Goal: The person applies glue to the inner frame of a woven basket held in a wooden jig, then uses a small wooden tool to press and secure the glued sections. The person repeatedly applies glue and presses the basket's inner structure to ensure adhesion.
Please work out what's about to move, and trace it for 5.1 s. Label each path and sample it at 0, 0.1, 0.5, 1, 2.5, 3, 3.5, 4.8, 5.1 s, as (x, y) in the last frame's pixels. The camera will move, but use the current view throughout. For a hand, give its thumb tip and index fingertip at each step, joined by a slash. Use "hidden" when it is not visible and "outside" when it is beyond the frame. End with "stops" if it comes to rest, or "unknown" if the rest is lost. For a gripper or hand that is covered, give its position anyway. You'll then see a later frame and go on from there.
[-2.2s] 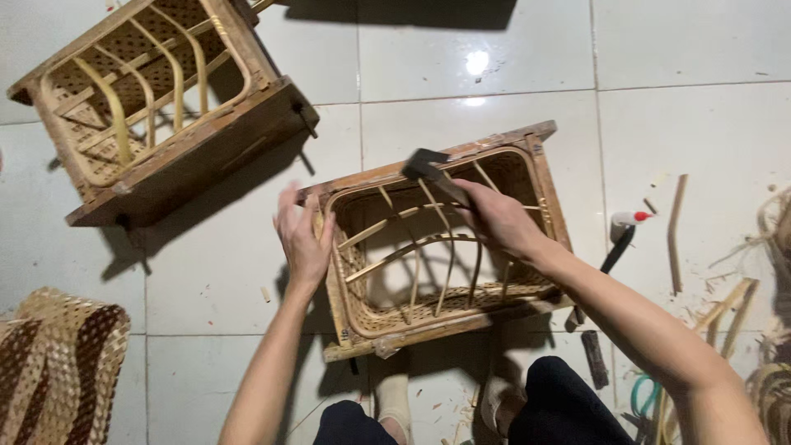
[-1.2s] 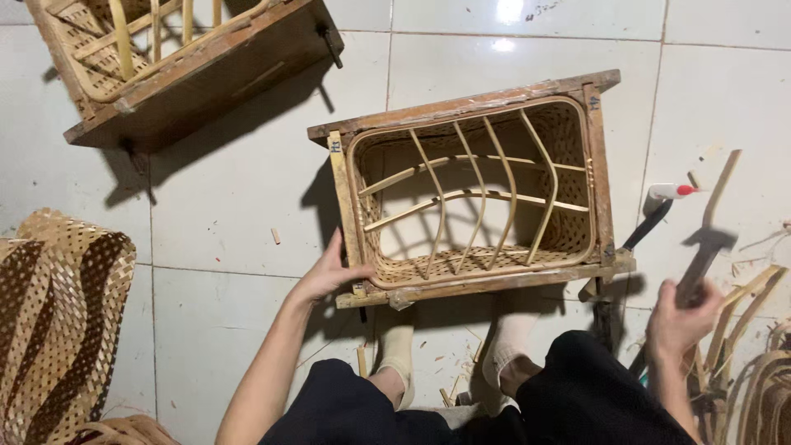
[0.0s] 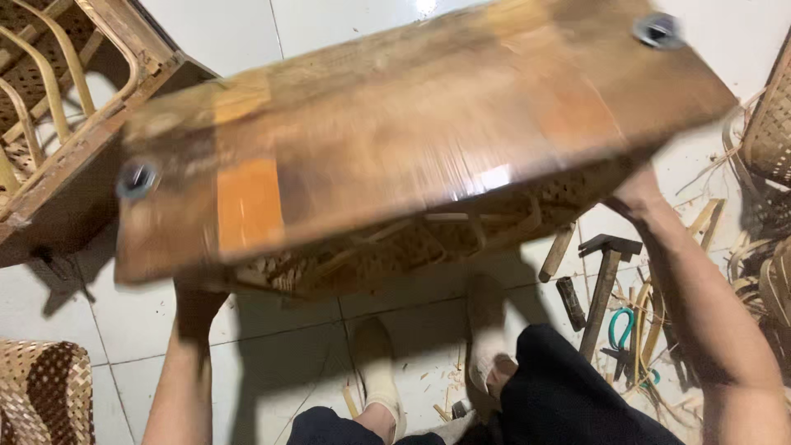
wooden jig with woven basket: (414, 155) (415, 184) (406, 228) (400, 222) (406, 225) (402, 219) (406, 230) (420, 221) (417, 225)
hammer with wooden handle: (602, 290) (602, 290) (602, 290) (602, 290) (472, 185) (536, 246) (501, 270) (372, 210) (354, 191)
left hand: (240, 255)/(234, 243) (246, 259)/(234, 247) (299, 280)/(291, 264) (288, 214)/(256, 198) (303, 213)/(288, 203) (302, 216)/(295, 213) (302, 220)/(293, 215) (293, 212)/(282, 209) (292, 213)/(276, 209)
right hand: (574, 176)/(576, 162) (581, 181)/(583, 166) (537, 211)/(535, 195) (593, 249)/(617, 247) (451, 185)/(457, 183) (491, 241)/(492, 240) (466, 272)/(467, 270) (350, 188)/(355, 202) (328, 162)/(337, 180)

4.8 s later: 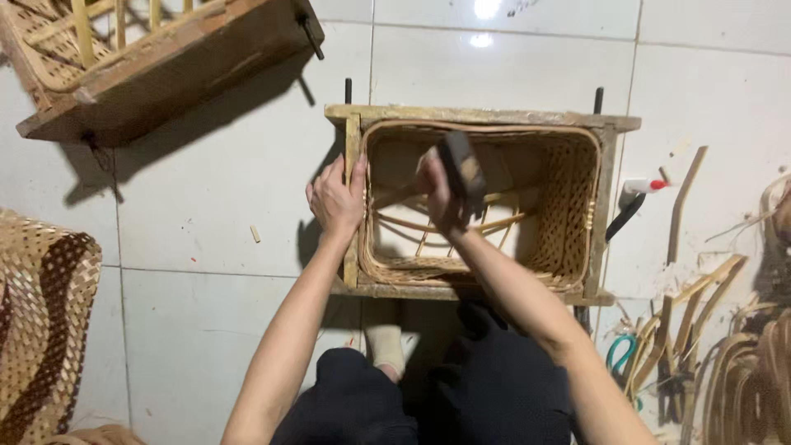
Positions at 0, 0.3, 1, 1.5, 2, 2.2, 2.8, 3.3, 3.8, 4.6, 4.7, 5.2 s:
wooden jig with woven basket: (480, 204) (476, 206) (468, 187) (459, 202) (457, 205) (455, 200) (464, 206) (449, 198) (436, 207) (465, 160) (454, 206) (459, 201)
hammer with wooden handle: (455, 176) (432, 153) (504, 171) (785, 205) (761, 237) outside (704, 64) outside (724, 258) outside stops
left hand: (360, 160)/(343, 156) (359, 161)/(338, 154) (354, 161)/(336, 154) (352, 159)/(335, 158) (350, 154)/(345, 153) (352, 150)/(345, 152) (356, 151)/(349, 151) (325, 153)/(333, 147) (325, 210)/(325, 186) (286, 187)/(283, 177) (284, 184)/(278, 174) (331, 206)/(325, 192)
right hand: (435, 149)/(432, 165) (419, 117)/(420, 139) (460, 153)/(462, 165) (677, 167)/(671, 178) (684, 220)/(678, 231) (664, 219)/(656, 233) (553, 155)/(555, 153) (646, 210)/(649, 201) (650, 255)/(671, 253) (639, 209)/(638, 199) (642, 204)/(638, 194) (584, 209)/(595, 186)

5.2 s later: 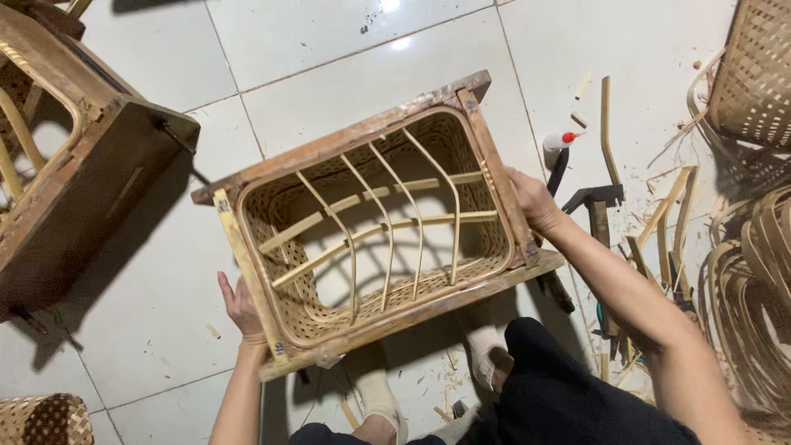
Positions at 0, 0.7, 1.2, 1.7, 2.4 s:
glue bottle with red cap: (556, 143) (556, 143) (560, 137) (512, 204) (490, 180)
left hand: (267, 280)/(257, 269) (374, 193)/(358, 152) (368, 195)/(342, 159) (420, 350)/(428, 336) (415, 397)/(412, 388)
right hand: (490, 191)/(490, 167) (567, 169)/(585, 153) (546, 141)/(562, 126) (500, 213)/(509, 189) (478, 186)/(492, 168)

